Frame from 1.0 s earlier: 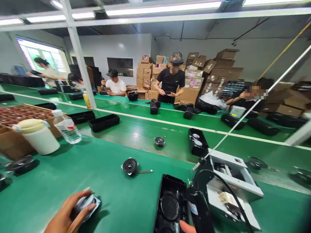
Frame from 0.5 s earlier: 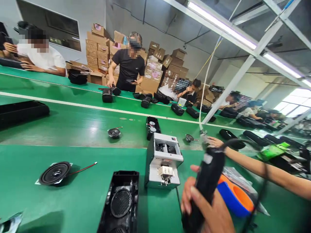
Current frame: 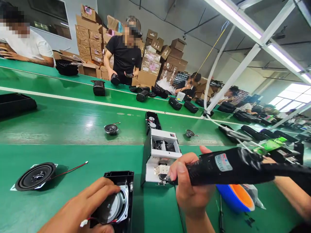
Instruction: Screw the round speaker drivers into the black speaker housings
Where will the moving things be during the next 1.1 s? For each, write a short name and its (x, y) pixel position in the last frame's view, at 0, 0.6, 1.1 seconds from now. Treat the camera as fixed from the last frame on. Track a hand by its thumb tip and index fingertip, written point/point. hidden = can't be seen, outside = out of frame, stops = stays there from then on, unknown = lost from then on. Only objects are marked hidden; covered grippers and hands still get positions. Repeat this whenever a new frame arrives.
black electric screwdriver: (224, 168) (182, 164) (166, 150)
round speaker driver: (112, 206) (118, 207) (119, 209)
left hand: (105, 229)/(114, 195) outside/(125, 204) (101, 231)/(129, 199)
right hand: (180, 161)/(201, 148) (166, 155)/(190, 136) (136, 156)/(141, 154)

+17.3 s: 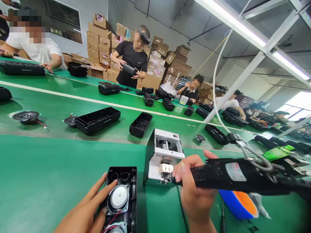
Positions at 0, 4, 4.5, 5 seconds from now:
black electric screwdriver: (228, 175) (207, 211) (189, 182) (169, 160)
round speaker driver: (119, 197) (124, 192) (126, 187) (128, 186)
right hand: (184, 162)/(205, 153) (176, 197)/(197, 177) (150, 183)/(165, 167) (142, 178)/(152, 159)

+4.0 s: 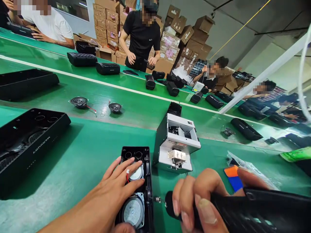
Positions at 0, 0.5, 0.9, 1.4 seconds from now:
black electric screwdriver: (248, 212) (213, 172) (186, 145) (190, 151)
left hand: (120, 228)/(146, 183) (130, 232)/(146, 181) (129, 232)/(150, 188) (127, 230)/(152, 188)
right hand: (198, 187)/(230, 168) (163, 168)/(180, 153) (153, 160)/(166, 143) (150, 175)/(164, 151)

